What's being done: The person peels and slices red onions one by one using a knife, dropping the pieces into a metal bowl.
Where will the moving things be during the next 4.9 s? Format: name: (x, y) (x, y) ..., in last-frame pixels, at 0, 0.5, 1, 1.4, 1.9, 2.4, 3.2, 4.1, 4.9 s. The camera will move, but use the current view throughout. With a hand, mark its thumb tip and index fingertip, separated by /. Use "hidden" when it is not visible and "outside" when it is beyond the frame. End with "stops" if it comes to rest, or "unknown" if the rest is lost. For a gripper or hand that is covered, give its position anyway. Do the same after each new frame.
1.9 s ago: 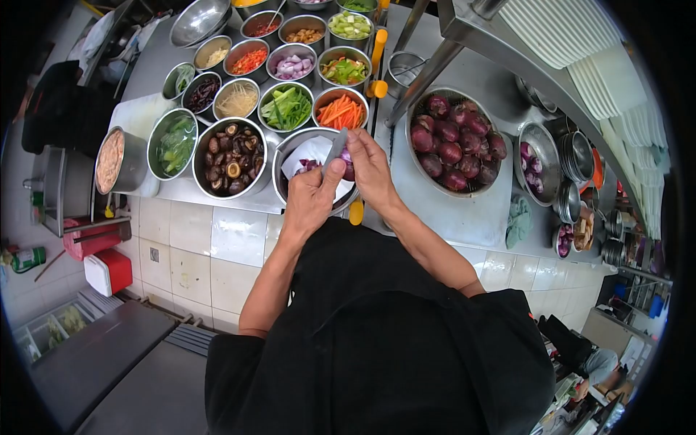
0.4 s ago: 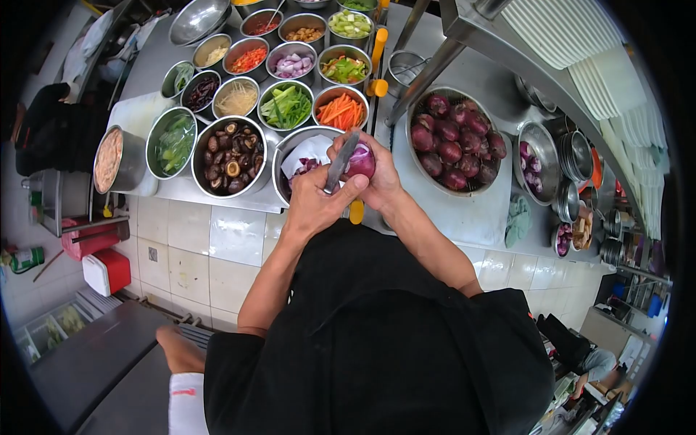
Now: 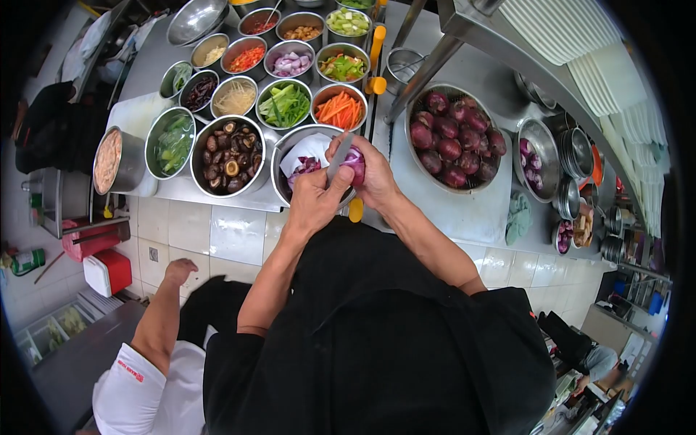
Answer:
small kitchen knife: (339, 158) (339, 154) (361, 170) (313, 161) (328, 159) (341, 160) (344, 152) (335, 161) (336, 160)
red onion: (353, 164) (354, 161) (356, 148) (366, 141) (362, 150) (360, 158) (358, 161) (365, 142) (352, 159)
left hand: (351, 170)/(339, 192) (347, 165)/(337, 191) (368, 183)/(350, 201) (323, 172)/(305, 191) (352, 175)/(337, 181) (363, 173)/(347, 178) (354, 164)/(343, 189) (343, 173)/(330, 193) (356, 182)/(340, 185)
right hand: (352, 133)/(334, 149) (360, 129)/(341, 144) (379, 111)/(353, 132) (386, 111)/(361, 128) (366, 119)/(344, 135) (360, 125)/(338, 143) (363, 127)/(339, 144) (390, 111)/(360, 133) (364, 125)/(338, 142)

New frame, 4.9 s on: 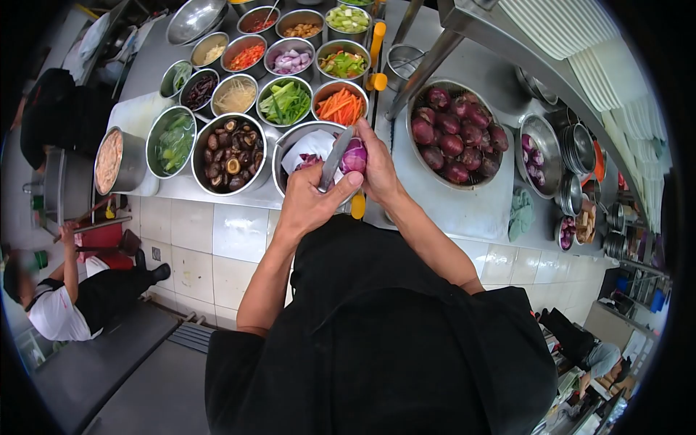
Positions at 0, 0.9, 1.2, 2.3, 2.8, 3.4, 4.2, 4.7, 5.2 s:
small kitchen knife: (337, 157) (360, 169) (316, 156) (348, 159) (347, 151) (367, 171) (330, 155) (344, 158) (346, 154)
red onion: (353, 156) (351, 147) (365, 140) (365, 155) (360, 159) (362, 141) (365, 146) (363, 152) (360, 157)
left hand: (358, 178)/(342, 181) (361, 180)/(345, 202) (324, 168)/(308, 185) (369, 176)/(347, 191) (351, 162)/(342, 191) (374, 186)/(354, 201) (356, 172)/(339, 178) (365, 175)/(346, 176) (354, 165)/(341, 190)
right hand: (365, 121)/(339, 138) (365, 114)/(353, 137) (388, 110)/(361, 130) (362, 122)/(350, 152) (361, 126)/(345, 142) (389, 109)/(361, 128) (372, 118)/(352, 129) (366, 120)/(346, 137) (364, 122)/(344, 142)

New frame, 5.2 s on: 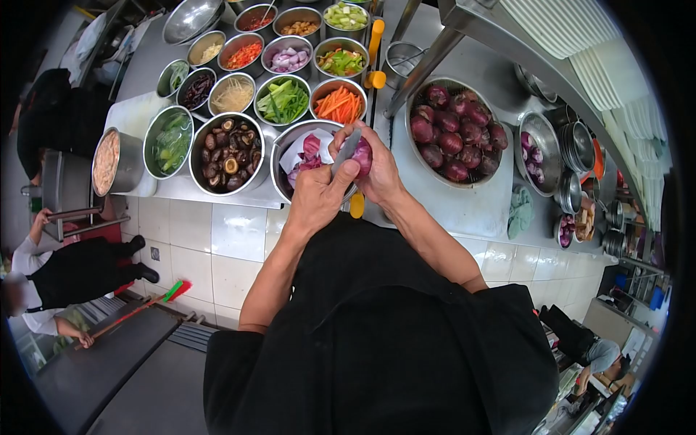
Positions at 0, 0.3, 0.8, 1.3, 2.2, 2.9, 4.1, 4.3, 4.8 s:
small kitchen knife: (345, 153) (339, 149) (363, 168) (307, 149) (333, 148) (304, 158) (340, 145) (337, 145) (375, 181)
red onion: (359, 157) (357, 151) (361, 138) (358, 148) (349, 155) (368, 146) (357, 152) (356, 149) (361, 144)
left hand: (353, 164)/(339, 190) (348, 159)/(341, 182) (370, 181)/(353, 195) (329, 171)/(312, 175) (341, 159)/(329, 189) (319, 180)/(299, 179) (349, 157)/(340, 186) (349, 158)/(339, 186) (381, 192)/(370, 201)
right hand: (363, 121)/(343, 141) (371, 115)/(347, 134) (389, 107)/(356, 129) (382, 112)/(352, 132) (356, 122)/(347, 139) (374, 117)/(356, 137) (363, 121)/(344, 132) (369, 118)/(347, 136) (389, 109)/(361, 136)

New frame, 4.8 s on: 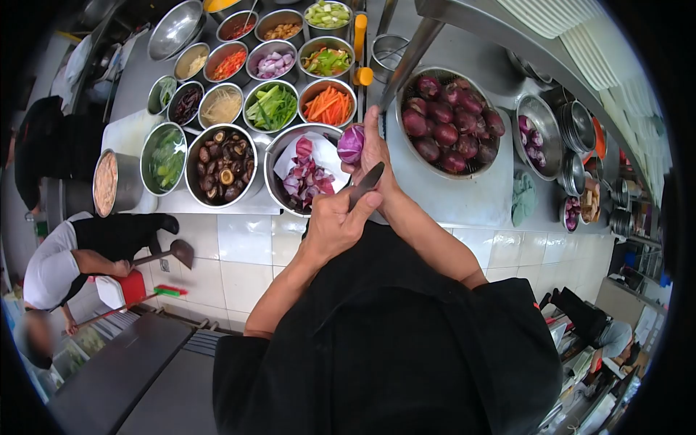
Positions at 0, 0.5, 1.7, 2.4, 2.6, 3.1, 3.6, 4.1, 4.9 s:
small kitchen knife: (367, 183) (291, 163) (307, 172) (311, 159) (304, 167) (309, 168) (356, 156) (358, 155) (364, 168)
red onion: (352, 145) (409, 142) (527, 127) stops
red onion: (470, 101) (470, 101) (470, 101) (470, 101) (469, 102) (466, 114) (383, 164) (372, 170) (362, 168)
left hand: (372, 195)/(363, 203) (309, 173)/(285, 182) (332, 181)/(306, 189) (334, 171)/(310, 169) (326, 177)/(303, 176) (338, 182)/(322, 189) (385, 193)/(338, 188) (379, 196)/(337, 175) (371, 185)/(337, 186)
right hand: (375, 108)/(350, 137) (456, 119)/(440, 126) (526, 126)/(533, 119) (495, 131)/(506, 111) (476, 116)/(483, 91) (491, 103)/(462, 103) (405, 133)/(372, 142) (379, 143)/(355, 152) (366, 142)/(346, 162)

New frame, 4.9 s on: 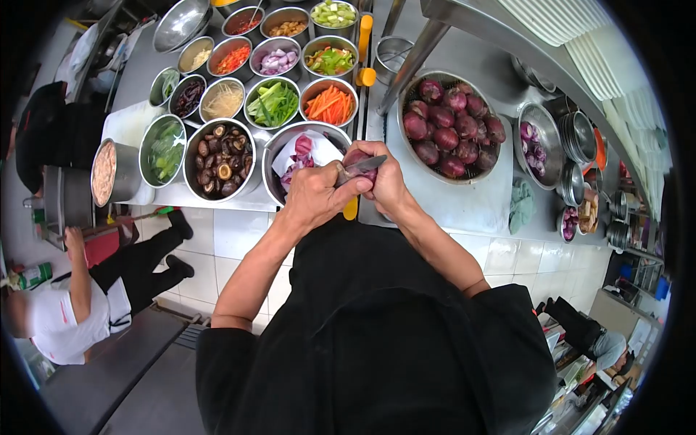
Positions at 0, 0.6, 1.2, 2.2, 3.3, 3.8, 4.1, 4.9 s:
small kitchen knife: (362, 167) (327, 155) (314, 156) (339, 161) (352, 167) (319, 160) (328, 165) (314, 156)
red onion: (360, 169) (353, 165) (366, 141) (364, 164) (349, 160) (339, 144) (349, 136) (362, 137)
left hand: (368, 185)/(334, 185) (337, 165)/(329, 185) (327, 163)/(313, 177) (361, 189)/(323, 186) (357, 178)/(337, 189) (329, 165)/(320, 180) (333, 176)/(315, 188) (337, 173)/(318, 176)
right hand: (365, 142)/(344, 161) (360, 156)/(340, 154) (382, 118)/(357, 128) (371, 131)/(349, 147) (356, 136)/(332, 144) (347, 123)/(336, 131) (362, 111)/(335, 132) (366, 114)/(348, 124)

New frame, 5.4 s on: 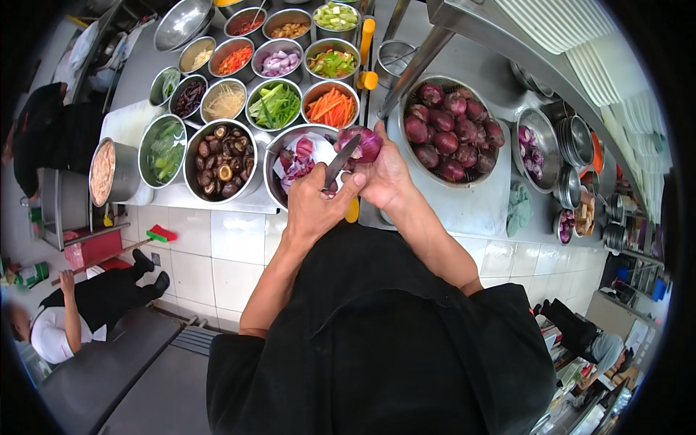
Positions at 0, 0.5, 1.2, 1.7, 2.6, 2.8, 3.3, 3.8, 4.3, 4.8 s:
small kitchen knife: (341, 160) (341, 158) (338, 165) (338, 148) (300, 159) (298, 158) (333, 163) (338, 157) (331, 152) (314, 160)
red onion: (362, 145) (354, 153) (355, 154) (346, 157) (366, 136) (361, 143) (353, 155) (350, 163) (350, 151) (358, 141)
left hand: (357, 179)/(335, 178) (355, 174)/(338, 177) (356, 177)/(331, 188) (346, 161)/(339, 178) (308, 172)/(292, 188) (311, 177)/(291, 185) (357, 181)/(335, 182) (345, 167)/(338, 187) (343, 162)/(340, 175) (321, 174)/(303, 190)
right hand: (379, 122)/(343, 131) (365, 125)/(335, 139) (366, 126)/(334, 139) (356, 126)/(334, 137) (382, 111)/(356, 126) (373, 115)/(348, 131) (357, 123)/(330, 137) (350, 131)/(335, 139) (373, 119)/(341, 137) (380, 115)/(352, 133)

